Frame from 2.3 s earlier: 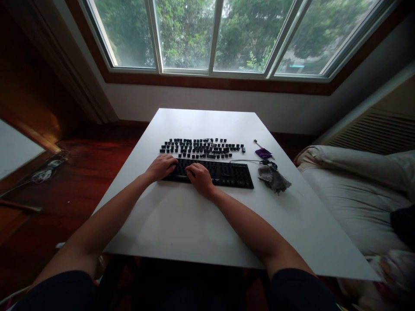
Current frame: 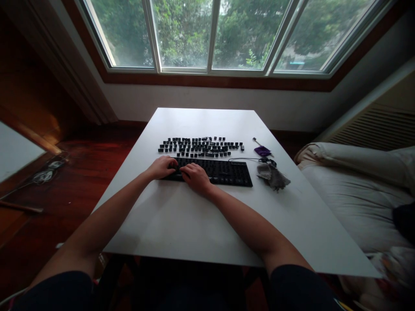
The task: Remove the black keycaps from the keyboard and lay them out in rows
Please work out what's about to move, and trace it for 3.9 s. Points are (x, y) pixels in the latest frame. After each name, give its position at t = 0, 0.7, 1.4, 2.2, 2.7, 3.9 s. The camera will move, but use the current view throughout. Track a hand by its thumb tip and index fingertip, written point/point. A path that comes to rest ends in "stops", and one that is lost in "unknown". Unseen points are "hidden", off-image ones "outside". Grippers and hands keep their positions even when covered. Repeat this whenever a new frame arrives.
left hand: (175, 170)/(177, 167) (175, 171)/(174, 166) (179, 155)/(180, 154) (180, 170)/(182, 170) (181, 172)/(183, 172) (182, 174)/(180, 174)
right hand: (183, 174)/(180, 172) (182, 177)/(177, 175) (183, 176)/(181, 176) (190, 165)/(188, 167) (190, 166)/(188, 168) (185, 176)/(183, 177)

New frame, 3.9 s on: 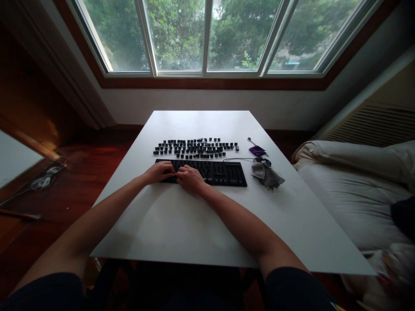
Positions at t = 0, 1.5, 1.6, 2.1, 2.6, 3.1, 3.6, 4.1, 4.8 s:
black keycap: (178, 156) (179, 162) (179, 163) (178, 170) stops
left hand: (174, 175)/(173, 175) (178, 166)/(177, 165) (179, 168)/(178, 167) (177, 171)/(176, 172) stops
right hand: (178, 178)/(176, 179) (184, 169)/(181, 163) (182, 170)/(180, 166) (180, 174)/(179, 172) stops

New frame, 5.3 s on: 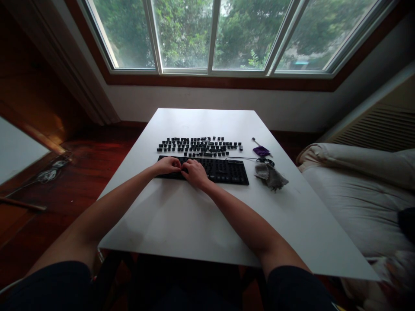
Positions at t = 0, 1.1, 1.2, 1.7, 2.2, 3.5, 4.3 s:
black keycap: (185, 155) (185, 155) (186, 153) (186, 152) (184, 159) (184, 168) (186, 169)
left hand: (180, 170)/(179, 170) (185, 153)/(186, 152) (186, 154)/(186, 152) (185, 153)/(186, 153) (184, 160)/(182, 159) (183, 168)/(183, 169) (185, 170)/(183, 170)
right hand: (182, 173)/(182, 170) (184, 171)/(184, 170) (184, 171)/(184, 170) (188, 165)/(187, 166) (187, 164)/(185, 160) (186, 171)/(186, 170) (187, 171)/(187, 171)

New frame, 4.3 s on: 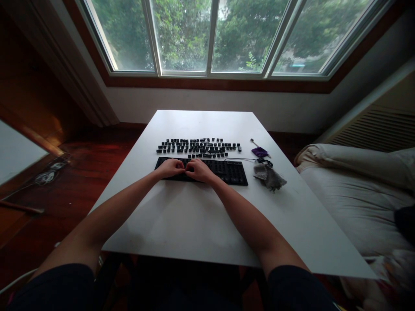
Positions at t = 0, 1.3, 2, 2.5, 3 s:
left hand: (184, 171)/(183, 171) (189, 156)/(190, 154) (189, 157)/(189, 157) (190, 161)/(189, 160) (185, 162)/(186, 164)
right hand: (187, 172)/(187, 172) (190, 169)/(189, 170) (196, 159)/(195, 159) (191, 165)/(191, 161) (189, 167)/(190, 166)

